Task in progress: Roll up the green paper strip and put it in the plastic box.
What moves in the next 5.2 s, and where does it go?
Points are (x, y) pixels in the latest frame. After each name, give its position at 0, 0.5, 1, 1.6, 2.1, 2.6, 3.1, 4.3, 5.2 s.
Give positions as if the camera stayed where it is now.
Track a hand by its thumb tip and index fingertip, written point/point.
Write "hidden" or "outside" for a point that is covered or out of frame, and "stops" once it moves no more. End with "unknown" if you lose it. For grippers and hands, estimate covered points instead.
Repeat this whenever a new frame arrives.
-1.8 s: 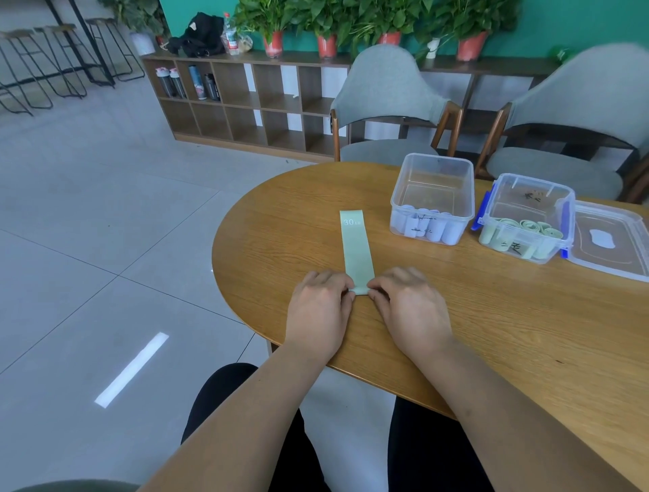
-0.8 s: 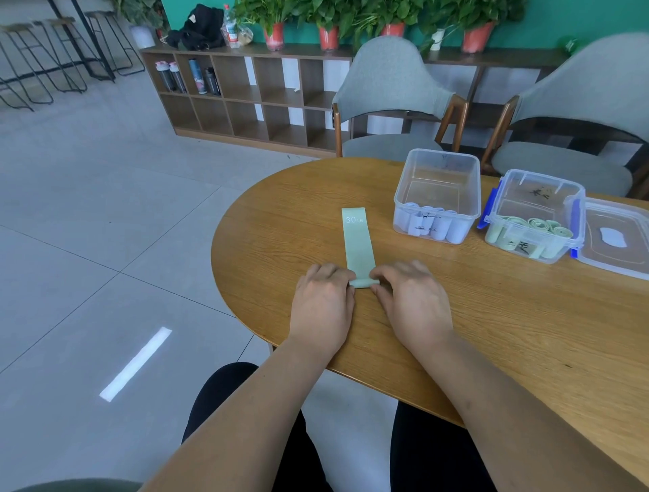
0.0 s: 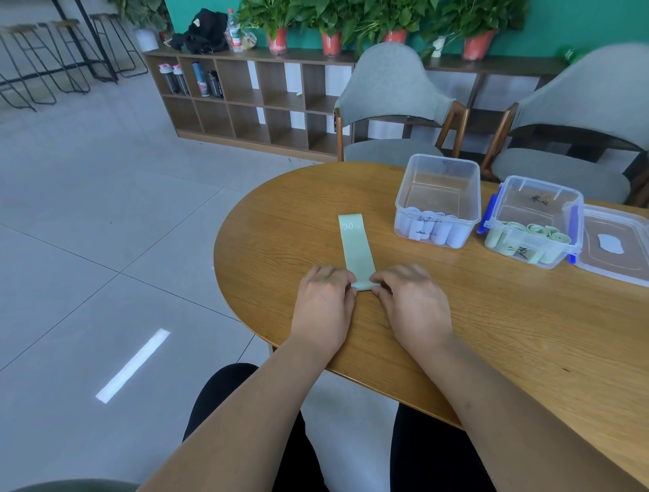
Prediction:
green paper strip: (357, 254) (362, 278) (361, 280) (361, 278) (361, 275) (361, 271) (360, 269) (360, 263) (360, 259)
left hand: (350, 289)/(352, 281) (350, 319)/(351, 309) (352, 320)/(352, 312) (352, 309)/(353, 302) (352, 308)/(350, 301) (350, 304)/(352, 290) (349, 299)/(350, 290) (350, 286)/(349, 273) (347, 285)/(349, 267)
right hand: (378, 290)/(377, 281) (379, 321)/(378, 313) (377, 315)/(373, 309) (375, 316)/(375, 302) (375, 306)/(375, 302) (375, 304)/(374, 287) (375, 298)/(374, 286) (379, 283)/(377, 277) (376, 283)/(377, 268)

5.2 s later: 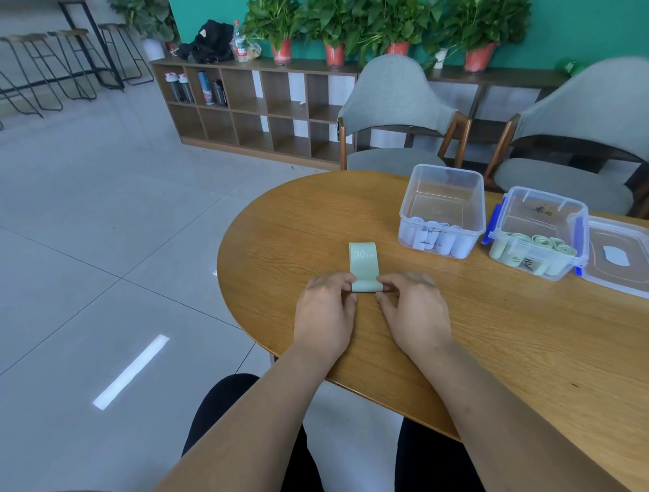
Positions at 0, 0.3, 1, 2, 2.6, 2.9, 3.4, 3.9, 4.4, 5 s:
green paper strip: (364, 269) (362, 268) (372, 298) (370, 296) (371, 297) (372, 297) (369, 295) (369, 291) (367, 289) (367, 285)
left hand: (351, 295)/(354, 277) (352, 294)/(356, 278) (358, 324)/(361, 307) (361, 319)/(362, 299) (348, 326)/(361, 308) (352, 329)/(359, 304) (358, 315)/(359, 298) (357, 302)/(357, 288) (354, 297)/(356, 283) (357, 296)/(357, 284)
right hand: (381, 294)/(381, 278) (383, 290)/(380, 277) (389, 325)/(389, 311) (385, 317)/(388, 310) (388, 323)/(389, 313) (387, 323)/(389, 312) (387, 306)/(385, 299) (382, 305)/(385, 294) (382, 292)/(382, 285) (383, 290)/(380, 278)

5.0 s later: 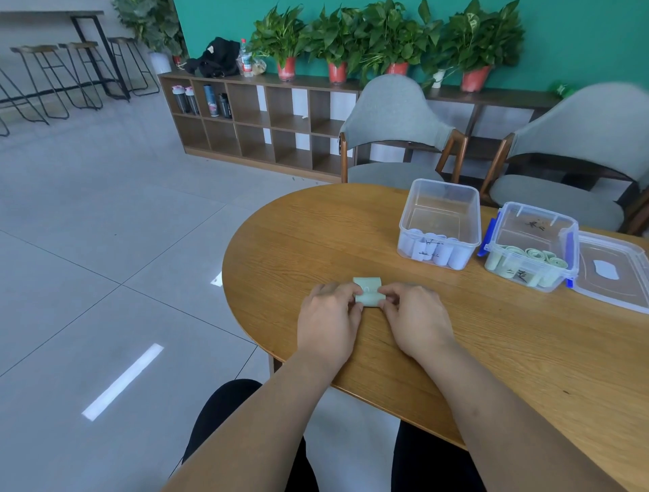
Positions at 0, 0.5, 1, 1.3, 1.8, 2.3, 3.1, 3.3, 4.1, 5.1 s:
green paper strip: (368, 293) (367, 290) (369, 288) (367, 286) (371, 283) (368, 279) (376, 285) (385, 293) (411, 301) (437, 209)
left hand: (358, 303)/(359, 292) (357, 299)/(357, 283) (354, 299)/(357, 284) (356, 295)/(358, 280) (359, 293)/(357, 278) (357, 284)/(361, 266) (366, 284)/(364, 279) (371, 289)/(372, 279) (416, 289)/(394, 298) (430, 218)/(432, 206)
right hand: (384, 298)/(380, 287) (382, 287)/(380, 283) (379, 289)/(382, 283) (378, 283)/(379, 276) (378, 280)/(378, 273) (378, 271)/(376, 271) (380, 289)/(379, 269) (386, 294)/(389, 275) (405, 299)/(414, 289) (440, 208)/(449, 204)

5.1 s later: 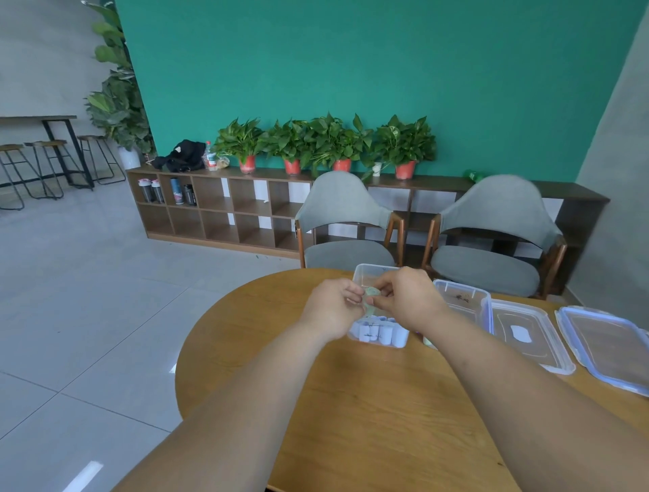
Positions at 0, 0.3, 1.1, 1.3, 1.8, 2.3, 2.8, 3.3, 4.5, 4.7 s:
green paper strip: (368, 299) (365, 286) (371, 286) (400, 280) (452, 294) (443, 306) (442, 317) stops
left hand: (363, 308)/(363, 298) (370, 298)/(366, 285) (365, 297)/(366, 285) (392, 293)/(393, 279) (444, 319)/(439, 296) (447, 332)/(427, 314) (455, 336)/(433, 317) (455, 336)/(436, 308) stops
right hand: (370, 298)/(378, 294) (363, 281)/(376, 289) (369, 287)/(381, 287) (398, 281)/(405, 279) (451, 294)/(461, 292) (447, 309)/(445, 306) (437, 322)/(445, 320) (438, 326)/(446, 324) (444, 318)/(450, 319) (446, 317)/(448, 317)

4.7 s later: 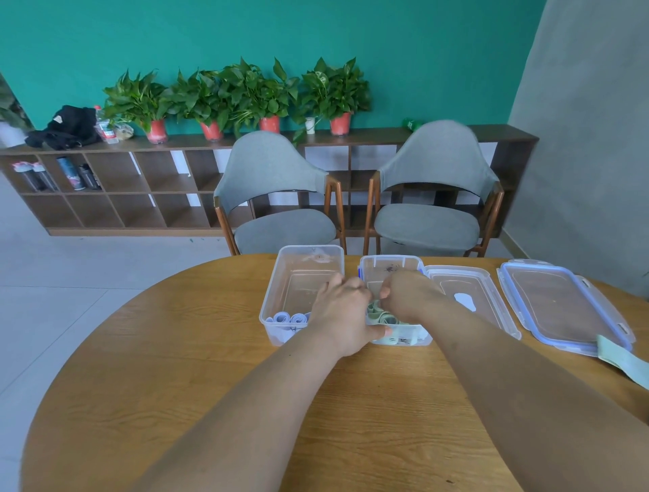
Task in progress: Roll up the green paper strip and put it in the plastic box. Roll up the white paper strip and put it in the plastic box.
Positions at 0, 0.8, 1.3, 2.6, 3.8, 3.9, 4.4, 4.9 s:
white paper strip: hidden hidden hidden outside (436, 479) (396, 487) (205, 431) (205, 410)
left hand: (391, 326)/(372, 296) (391, 325)/(372, 290) (424, 335)/(409, 284) outside (392, 454)/(405, 432) (353, 451)/(371, 439) (197, 415)/(191, 387) (154, 352)/(176, 348)
right hand: (384, 301)/(387, 300) (394, 298)/(383, 296) (446, 282)/(426, 289) outside (430, 428)/(407, 406) (389, 418)/(368, 400) (270, 389)/(258, 369) (195, 303)/(161, 306)

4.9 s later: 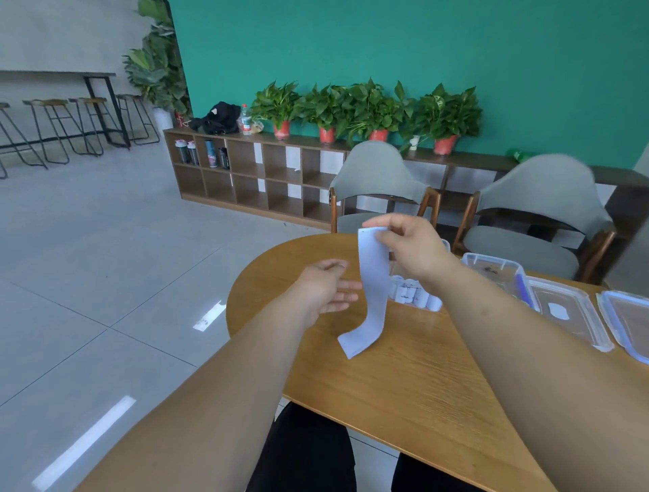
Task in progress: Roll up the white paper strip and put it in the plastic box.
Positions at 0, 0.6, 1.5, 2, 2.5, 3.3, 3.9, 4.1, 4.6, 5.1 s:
white paper strip: (375, 299) (359, 247) (352, 321) (343, 329) (333, 326) (362, 285) (356, 334) (355, 333) (356, 328) (357, 328)
left hand: (342, 261)/(349, 265) (342, 257)/(349, 256) (367, 356)/(348, 333) (319, 355)/(337, 329) (296, 274)/(293, 281) (342, 236)/(335, 219) (341, 322)/(339, 302) (343, 320)/(343, 301) (348, 337)/(347, 315) (349, 361)/(350, 343)
right hand: (382, 233)/(365, 229) (384, 255)/(372, 256) (375, 331)/(362, 329) (346, 347)/(336, 333) (328, 299)/(327, 301) (368, 241)/(368, 239) (365, 327)/(358, 313) (359, 331)/(355, 316) (363, 344)/(363, 326) (372, 366)/(368, 348)

